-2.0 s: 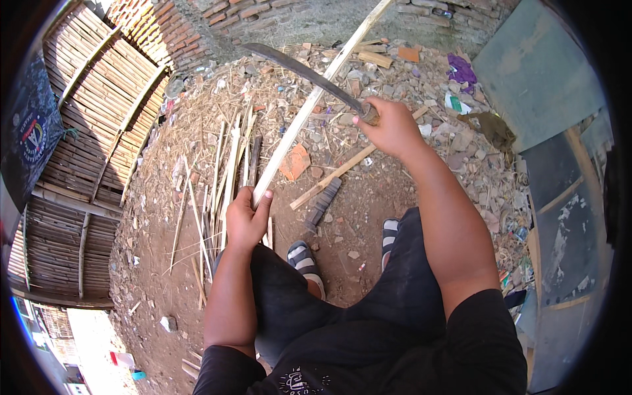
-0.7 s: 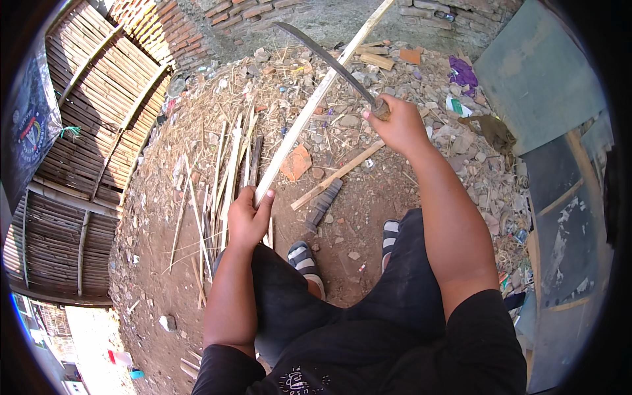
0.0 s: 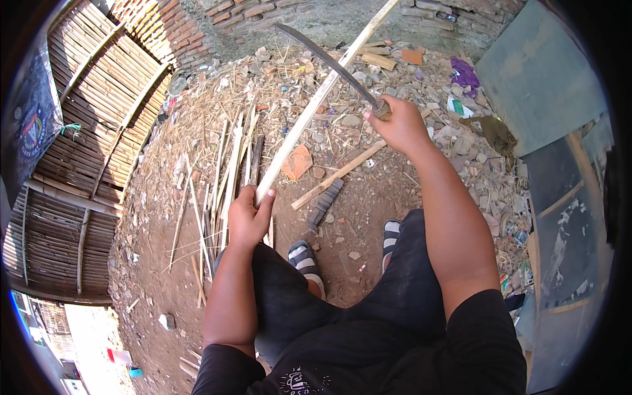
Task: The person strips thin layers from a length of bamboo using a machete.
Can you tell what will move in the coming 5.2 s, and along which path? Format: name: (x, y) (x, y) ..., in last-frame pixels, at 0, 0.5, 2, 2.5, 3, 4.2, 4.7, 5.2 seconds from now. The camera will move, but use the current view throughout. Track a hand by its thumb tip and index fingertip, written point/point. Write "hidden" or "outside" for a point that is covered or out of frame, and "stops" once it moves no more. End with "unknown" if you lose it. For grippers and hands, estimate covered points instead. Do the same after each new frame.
machete with wooden handle: (337, 66) (284, 145) (285, 146) (287, 132) (322, 78) (286, 148) (284, 159) (274, 158)
long pale bamboo strip: (316, 101) (312, 103) (313, 102) (312, 103) (317, 101) (324, 103) (304, 123) (297, 121)
left hand: (272, 191)/(258, 204) (270, 192)/(258, 202) (271, 192)/(259, 203) (272, 191)/(259, 203) (271, 191)/(259, 203) (272, 193)/(257, 204) (219, 246)/(214, 259) (217, 261)/(213, 275)
right hand: (365, 118)/(375, 103) (351, 151)/(347, 136) (350, 152)/(345, 136) (348, 151)/(346, 136) (361, 123)/(366, 109) (351, 152)/(346, 140) (343, 170)/(339, 151) (337, 173)/(335, 151)

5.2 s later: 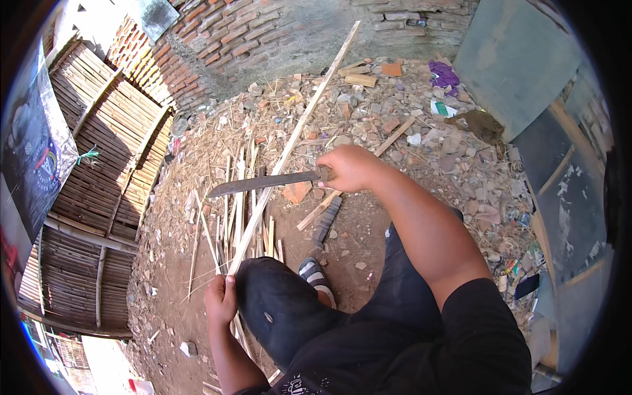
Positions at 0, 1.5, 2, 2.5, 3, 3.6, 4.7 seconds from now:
machete with wooden handle: (272, 181) (276, 205) (280, 207) (282, 196) (283, 184) (281, 189) (294, 154)
long pale bamboo strip: (289, 147) (277, 174) (287, 180) (294, 181) (292, 179) stops
left hand: (231, 275)/(228, 289) (229, 293)/(229, 307) stops
right hand: (327, 187)/(324, 168) (326, 205)/(317, 189) (330, 203)/(326, 183) (333, 200)/(329, 181) (332, 197)/(328, 177) (331, 200)/(329, 182) (335, 180)/(336, 163)

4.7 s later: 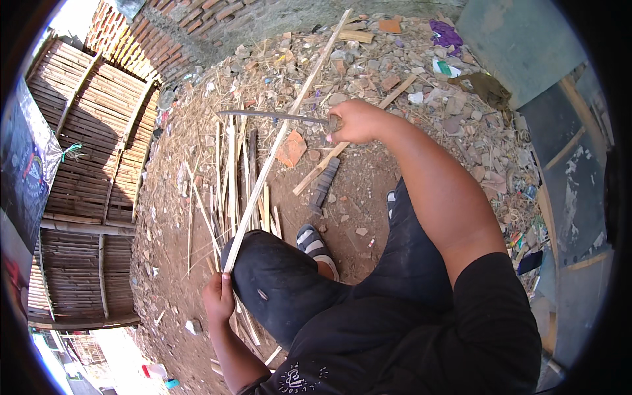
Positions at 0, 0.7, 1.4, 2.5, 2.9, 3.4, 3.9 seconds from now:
machete with wooden handle: (280, 116) (270, 132) (264, 155) (276, 115) (261, 177) (263, 164) (274, 123)
right hand: (329, 142)/(329, 123) (324, 153)/(320, 134) (320, 167)/(316, 146) (323, 143)/(323, 125) (317, 171)/(313, 153) (318, 166)/(314, 148) (323, 146)/(323, 128)

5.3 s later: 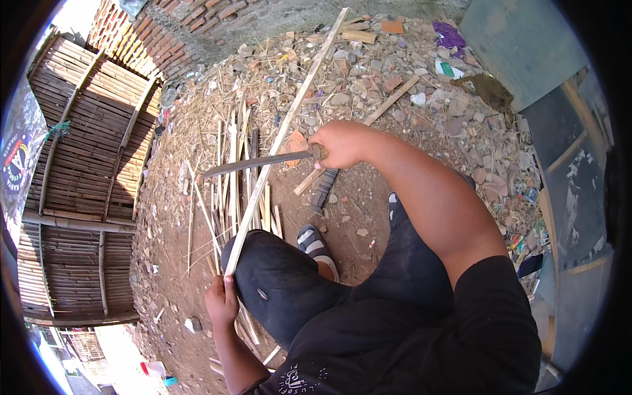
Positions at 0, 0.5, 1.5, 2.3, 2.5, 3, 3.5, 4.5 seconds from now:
machete with wooden handle: (265, 160) (284, 106) (266, 183) (265, 183) (291, 100) (263, 180) (262, 179) (278, 132)
right hand: (321, 171)/(317, 150) (329, 140)/(329, 122) (321, 177)/(314, 159) (321, 174)/(315, 158) (330, 135)/(332, 117) (321, 172)/(314, 154) (320, 177)/(312, 159) (333, 151)/(328, 130)

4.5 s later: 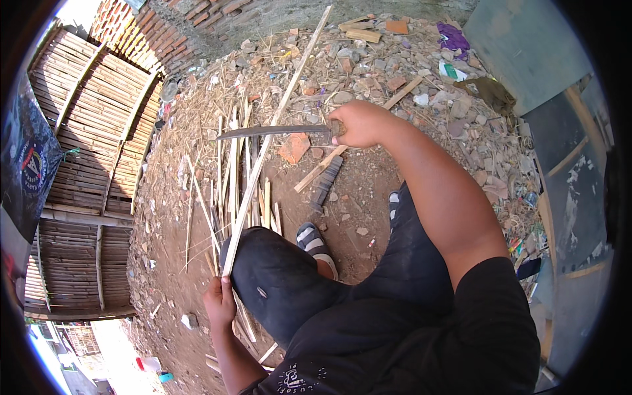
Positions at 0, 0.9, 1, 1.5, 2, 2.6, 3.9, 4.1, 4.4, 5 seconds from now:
machete with wooden handle: (279, 129) (266, 169) (262, 195) (266, 144) (281, 113) (286, 98) (278, 110) (272, 125) (262, 197) (259, 202)
right hand: (334, 149)/(329, 128) (322, 172)/(315, 153) (319, 184)/(309, 164) (324, 158)/(320, 141) (332, 141)/(328, 124) (328, 135)/(332, 120) (330, 142)/(328, 124) (325, 150)/(324, 132) (321, 183)/(306, 164) (314, 186)/(305, 167)

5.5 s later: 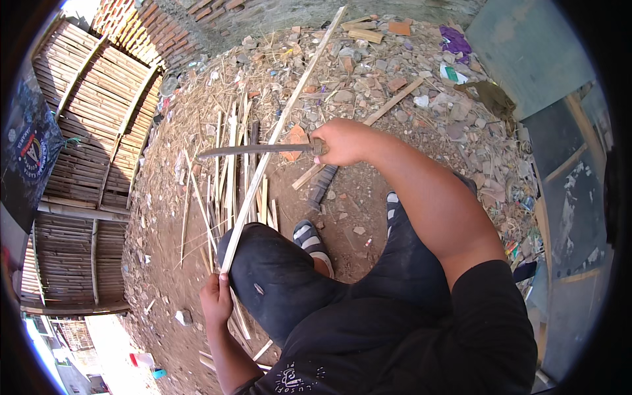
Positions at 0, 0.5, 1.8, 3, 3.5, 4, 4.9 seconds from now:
machete with wooden handle: (262, 148) (295, 92) (273, 126) (258, 204) (256, 187) (270, 129) (270, 132)
right hand: (320, 164)/(316, 145) (333, 129)/(337, 112) (327, 152)/(324, 132) (315, 188)/(305, 170) (313, 188)/(307, 167) (320, 158)/(320, 139) (323, 162)/(322, 149)

